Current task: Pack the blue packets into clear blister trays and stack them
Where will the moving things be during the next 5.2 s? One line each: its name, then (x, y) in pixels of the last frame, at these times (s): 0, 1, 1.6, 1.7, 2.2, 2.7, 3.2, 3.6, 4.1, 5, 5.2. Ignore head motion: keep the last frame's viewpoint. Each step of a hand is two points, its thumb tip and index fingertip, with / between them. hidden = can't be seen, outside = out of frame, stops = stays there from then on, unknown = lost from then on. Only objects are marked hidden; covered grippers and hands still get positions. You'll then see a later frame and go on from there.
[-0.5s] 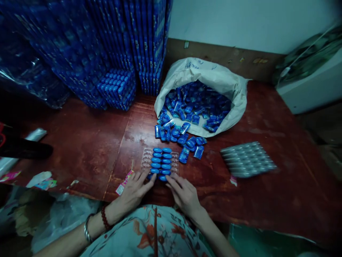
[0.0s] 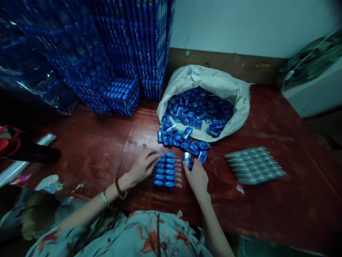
blue packet: hidden (146, 149) (151, 154) stops
blue packet: (188, 160) (186, 162) (182, 160) (182, 160) (179, 159) stops
blue packet: hidden (157, 138) (157, 138) (157, 138) (159, 137) (133, 152) (145, 160) hidden hidden (149, 158) (149, 158)
blue packet: hidden hidden hidden hidden hidden (206, 155) (178, 166) (176, 165) (177, 165) stops
blue packet: hidden hidden hidden hidden hidden hidden hidden hidden hidden (171, 133) (145, 143)
blue packet: hidden hidden hidden hidden hidden hidden (202, 157) (202, 157) (202, 157) (209, 161) (186, 173)
left hand: (157, 160)/(164, 155) (144, 146)/(143, 144) (151, 155)/(154, 157) (150, 155)/(153, 157) (162, 141)/(160, 131) (132, 153)/(131, 147) (142, 163)/(150, 159) (151, 161)/(155, 160) (158, 153)/(162, 145) (170, 137)/(175, 134) (143, 142)/(143, 139)
right hand: (185, 162)/(191, 163) (186, 164)/(187, 159) (183, 158)/(180, 159) (182, 158)/(179, 160) (178, 144)/(171, 141) (199, 158)/(203, 151) (181, 168)/(176, 162) (180, 169)/(176, 161) (172, 155)/(172, 144) (205, 161)/(205, 157) (188, 175)/(187, 170)

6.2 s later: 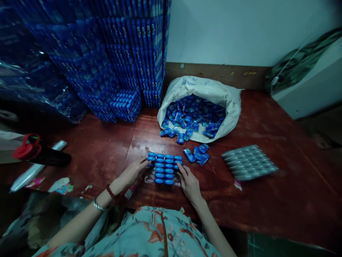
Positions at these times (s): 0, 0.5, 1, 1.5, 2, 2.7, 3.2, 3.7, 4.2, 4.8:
blue packet: hidden hidden (170, 133) (150, 137) (146, 168) (147, 170) stops
blue packet: (189, 155) (189, 157) (187, 160) (200, 161) (185, 169) (171, 173) (178, 168) stops
blue packet: hidden hidden hidden hidden hidden hidden (173, 135) (166, 135) (133, 172) (146, 174)
blue packet: hidden hidden hidden hidden hidden (200, 147) (201, 148) (214, 154) (179, 180) (175, 179)
left hand: (145, 166)/(153, 166) (153, 168)/(157, 167) (168, 136)/(170, 132) (151, 138)/(149, 134) (145, 172)/(145, 168) (149, 177)/(156, 172) (166, 142)/(168, 137) (166, 139)/(169, 135) (131, 171)/(131, 171) (143, 180)/(152, 176)
right hand: (179, 174)/(177, 163) (195, 166)/(195, 160) (187, 160)/(188, 157) (200, 166)/(200, 163) (192, 181)/(184, 174) (182, 181)/(172, 172) (199, 149)/(203, 145) (212, 156)/(215, 151) (183, 184)/(177, 180) (184, 184)/(174, 183)

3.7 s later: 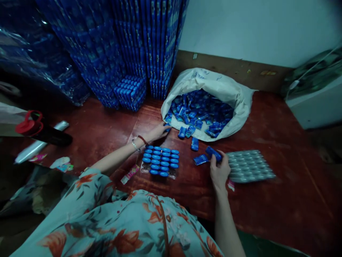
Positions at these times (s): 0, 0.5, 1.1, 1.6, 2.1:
blue packet: (167, 128) (131, 160) (144, 164) (153, 153) hidden
blue packet: (214, 153) (175, 173) (171, 171) (177, 159) (178, 159)
left hand: (167, 132)/(171, 128) (129, 158)/(130, 159) (140, 169)/(149, 166) (152, 153)/(156, 150) (186, 133)/(184, 127)
right hand: (212, 155)/(215, 150) (178, 177)/(173, 173) (179, 178)/(170, 175) (187, 159)/(183, 153) (193, 146)/(199, 143)

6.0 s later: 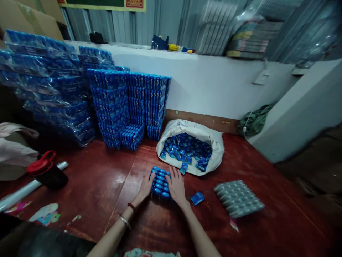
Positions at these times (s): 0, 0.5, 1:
clear blister tray with blue packets: (161, 183) (163, 186) (130, 122)
right hand: (168, 174)/(170, 166) (177, 182)/(176, 175) (137, 110)/(136, 111)

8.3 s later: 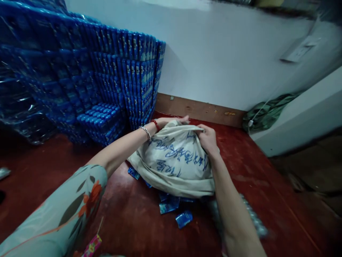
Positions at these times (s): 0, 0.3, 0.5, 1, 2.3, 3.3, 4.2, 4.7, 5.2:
white sack of blue packets: (174, 158) (172, 152) (174, 151) (174, 147) (175, 141) stops
clear blister tray: hidden hidden hidden hidden (242, 233) outside outside stops
blue packet: hidden hidden hidden hidden hidden hidden (140, 186) (121, 214) (118, 218)
blue packet: hidden hidden hidden hidden hidden hidden (152, 198) (147, 228) (148, 233)
right hand: (194, 129)/(191, 131) (183, 127)/(184, 129) (185, 123)/(188, 124) (177, 147)/(177, 141) (223, 225)/(219, 222) outside (153, 202)/(151, 201) (147, 229)/(153, 212) (146, 233)/(152, 221)

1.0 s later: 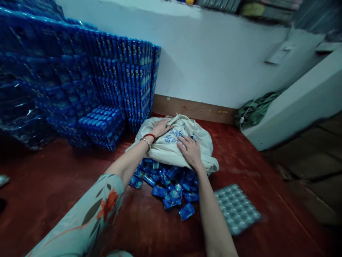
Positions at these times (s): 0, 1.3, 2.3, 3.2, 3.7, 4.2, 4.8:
clear blister tray: hidden (239, 217) outside outside stops
blue packet: hidden hidden hidden (143, 184) (128, 211) (125, 215) (133, 220)
blue packet: hidden hidden hidden (155, 194) (153, 222) (154, 226) (146, 220)
left hand: (174, 127)/(169, 121) (134, 215)/(133, 197) (92, 215)/(99, 200) (145, 193)/(146, 185) (127, 215)/(132, 201) (124, 215)/(129, 204) (121, 224)/(131, 222)
right hand: (177, 144)/(177, 139) (222, 213)/(218, 211) outside (157, 197)/(155, 197) (154, 222)/(157, 207) (153, 226)/(157, 215) (146, 225)/(149, 216)

